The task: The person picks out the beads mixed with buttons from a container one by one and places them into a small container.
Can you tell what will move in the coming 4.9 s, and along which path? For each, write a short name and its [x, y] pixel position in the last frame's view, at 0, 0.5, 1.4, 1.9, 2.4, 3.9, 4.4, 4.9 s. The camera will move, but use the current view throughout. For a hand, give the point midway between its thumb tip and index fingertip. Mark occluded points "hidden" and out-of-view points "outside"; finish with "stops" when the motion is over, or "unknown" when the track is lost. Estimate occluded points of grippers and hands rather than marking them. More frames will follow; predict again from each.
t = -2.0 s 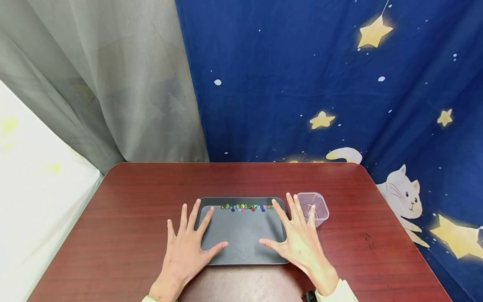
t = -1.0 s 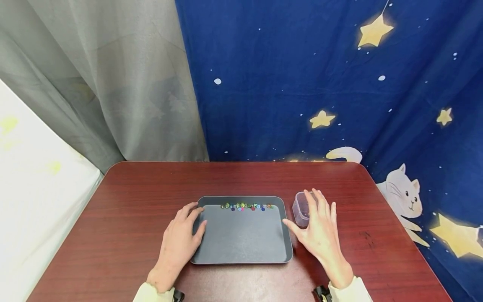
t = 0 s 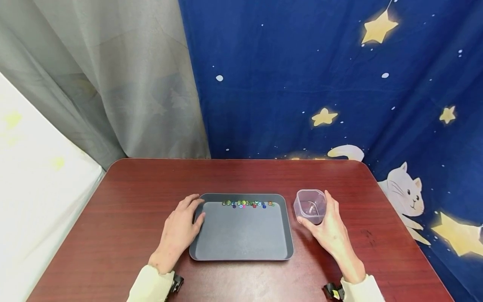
left hand: [199, 208] [200, 205] [203, 205] [204, 204] [208, 202] [220, 200] stops

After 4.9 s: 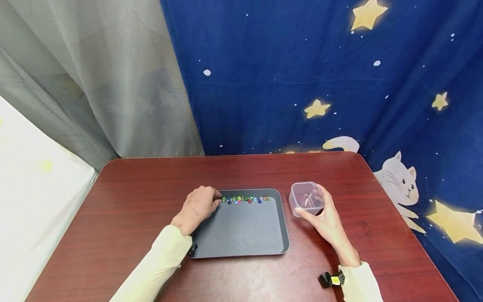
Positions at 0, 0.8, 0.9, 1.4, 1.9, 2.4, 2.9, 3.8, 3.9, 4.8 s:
small dark glass bead: hidden hidden hidden hidden [220, 202] [222, 202] [225, 199] [231, 190] [231, 190] [236, 188]
left hand: [216, 200] [216, 205] [215, 205] [211, 205] [211, 208] [216, 204] [220, 199] [226, 191] [226, 191] [231, 189]

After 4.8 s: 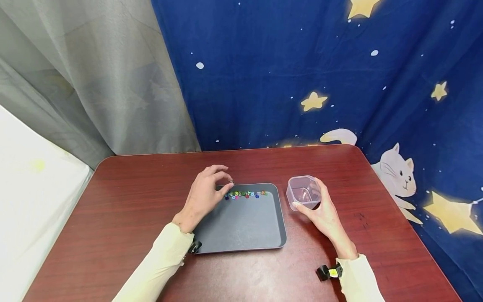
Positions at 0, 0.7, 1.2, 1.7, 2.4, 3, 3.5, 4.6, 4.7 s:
small dark glass bead: [232, 184] [239, 183] [245, 183] [249, 184] [254, 183] [259, 183] [263, 184] [271, 185] [271, 184]
left hand: [227, 184] [234, 184] [240, 185] [244, 185] [250, 186] [254, 186] [258, 186] [266, 186] [267, 187]

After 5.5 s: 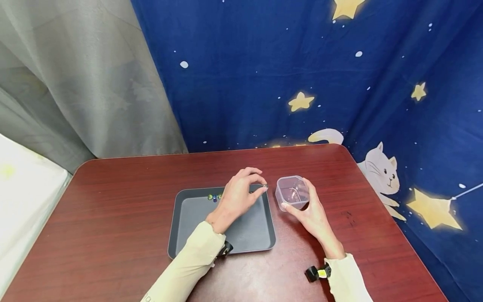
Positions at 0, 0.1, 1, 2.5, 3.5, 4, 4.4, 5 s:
small dark glass bead: [266, 186] [268, 185] [272, 186] [280, 189] [281, 192] [282, 194] hidden hidden
left hand: [262, 188] [263, 188] [268, 188] [276, 190] stops

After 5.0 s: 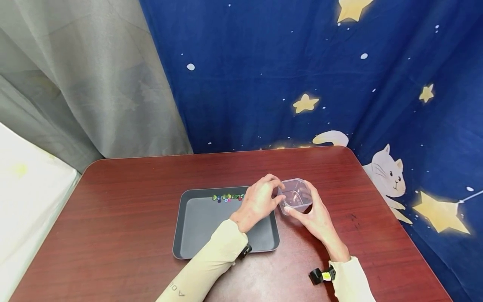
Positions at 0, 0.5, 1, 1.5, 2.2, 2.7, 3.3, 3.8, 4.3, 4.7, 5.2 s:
left hand: [280, 194] [275, 194] [265, 195] [259, 196] [255, 195] [252, 196] [251, 199] [250, 200] [245, 200] [242, 200] [239, 204]

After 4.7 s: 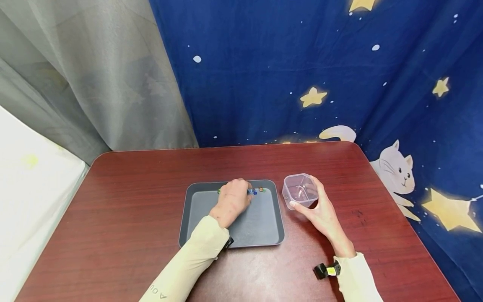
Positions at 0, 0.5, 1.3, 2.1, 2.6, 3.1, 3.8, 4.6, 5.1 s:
small translucent glass bead: hidden [247, 194] [248, 199] [250, 198] [253, 196] [255, 193] [260, 186] [266, 182] [269, 182]
left hand: [247, 194] [244, 198] [241, 202] [243, 201] [247, 198] [249, 194] [254, 187] [261, 184] [263, 184]

